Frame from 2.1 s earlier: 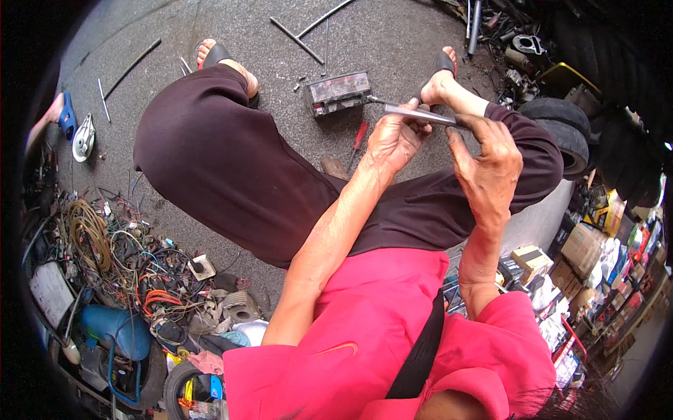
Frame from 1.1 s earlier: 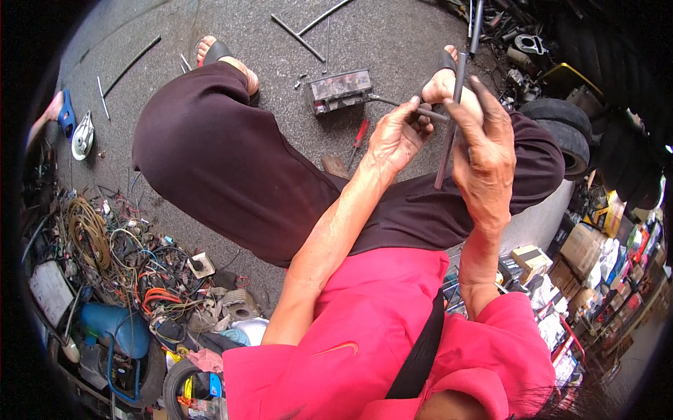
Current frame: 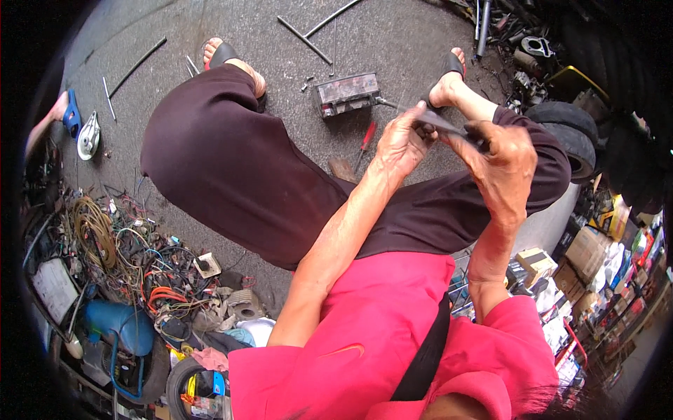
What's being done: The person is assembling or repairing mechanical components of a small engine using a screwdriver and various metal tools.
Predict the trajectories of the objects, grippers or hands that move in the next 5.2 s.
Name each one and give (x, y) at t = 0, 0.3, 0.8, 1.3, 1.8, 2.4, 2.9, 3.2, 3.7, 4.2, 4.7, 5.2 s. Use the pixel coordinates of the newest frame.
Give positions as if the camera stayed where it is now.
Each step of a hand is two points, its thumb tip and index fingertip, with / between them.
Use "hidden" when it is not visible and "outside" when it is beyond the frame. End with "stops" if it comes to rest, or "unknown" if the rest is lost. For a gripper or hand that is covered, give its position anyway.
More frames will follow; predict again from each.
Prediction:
metal T-handle socket wrench: (446, 126) (447, 127) (444, 121) (446, 126) (441, 126) (432, 120) (442, 128) (445, 125) (449, 124) (447, 115) (449, 119) (447, 122)
right hand: (463, 141)/(474, 127) (473, 133)/(479, 120) (475, 134)/(480, 123) (465, 134)/(474, 121) (469, 137)/(470, 110) (469, 130)/(468, 103) (471, 137)/(474, 124) (463, 142)/(470, 122) (481, 137)/(479, 114) (465, 139)/(467, 109) (477, 138)/(470, 110) (474, 131)/(482, 118)

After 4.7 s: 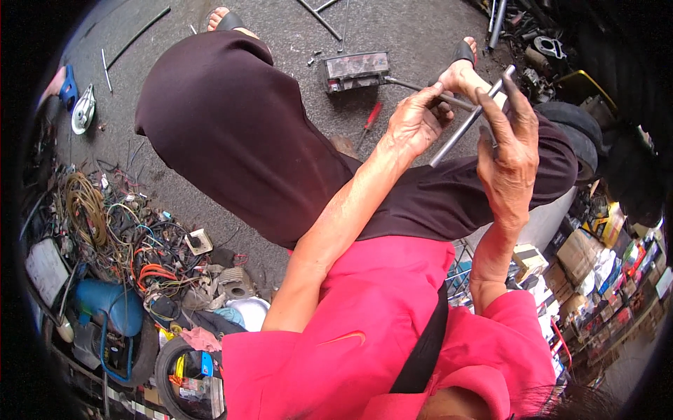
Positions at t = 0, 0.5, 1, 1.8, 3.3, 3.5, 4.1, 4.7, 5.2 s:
metal T-handle socket wrench: (462, 104) (459, 107) (463, 106) (459, 104) (449, 103) (453, 112) (418, 112) (406, 113) (404, 114)
left hand: (437, 85)/(439, 91) (438, 87)/(443, 91) (438, 86)/(440, 89) (435, 83)/(439, 87) (437, 85)/(442, 89) (441, 94)/(444, 100) (399, 94)/(401, 102) (392, 96)/(392, 103) (392, 97)/(396, 103)
right hand: (491, 126)/(486, 97) (489, 119)/(498, 106) (491, 117)/(500, 107) (483, 119)/(495, 102) (463, 113)/(456, 100) (473, 129)/(465, 114) (437, 127)/(430, 111) (428, 130)/(420, 114) (426, 133)/(416, 115)

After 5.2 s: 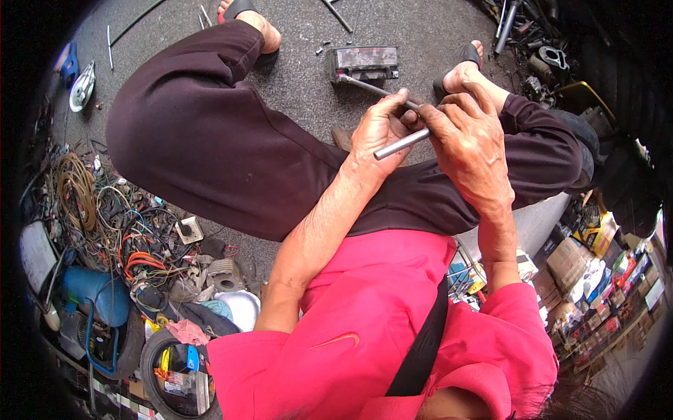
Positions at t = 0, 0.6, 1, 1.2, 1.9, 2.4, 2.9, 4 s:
metal T-handle socket wrench: (414, 107) (399, 107) (406, 105) (417, 99) (358, 77) (354, 49) (342, 54) (370, 55)
left hand: (402, 90)/(406, 97) (392, 90)/(396, 94) (390, 84)/(396, 89) (393, 78)/(397, 84) (356, 96)/(350, 86) (365, 86)/(365, 70) (368, 80)/(365, 72) (368, 73)/(376, 59)
right hand: (436, 127)/(429, 108) (424, 130)/(416, 106) (426, 122)/(428, 99) (431, 114)/(440, 105) (391, 110)/(400, 104) (400, 105)/(395, 80) (382, 103)/(379, 86) (409, 92)/(396, 71)

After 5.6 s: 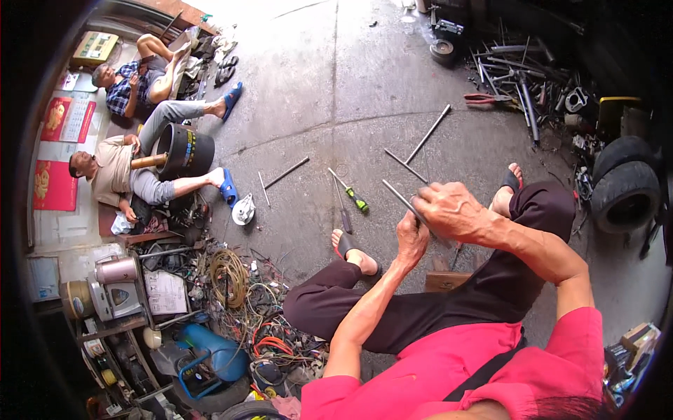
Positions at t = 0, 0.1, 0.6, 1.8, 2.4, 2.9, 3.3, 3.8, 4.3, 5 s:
metal T-handle socket wrench: (410, 206) (407, 206) (397, 197) (398, 210) (411, 215) (409, 210) (409, 211) (408, 230) (410, 218) (404, 220)
right hand: (426, 215)/(425, 205) (426, 227)/(417, 216) (426, 227)/(415, 219) (428, 232)/(415, 222) (422, 217)/(423, 206) (424, 200)/(431, 195) (422, 221)/(425, 216) (425, 220)/(426, 211) (422, 225)/(416, 214) (427, 229)/(423, 218)

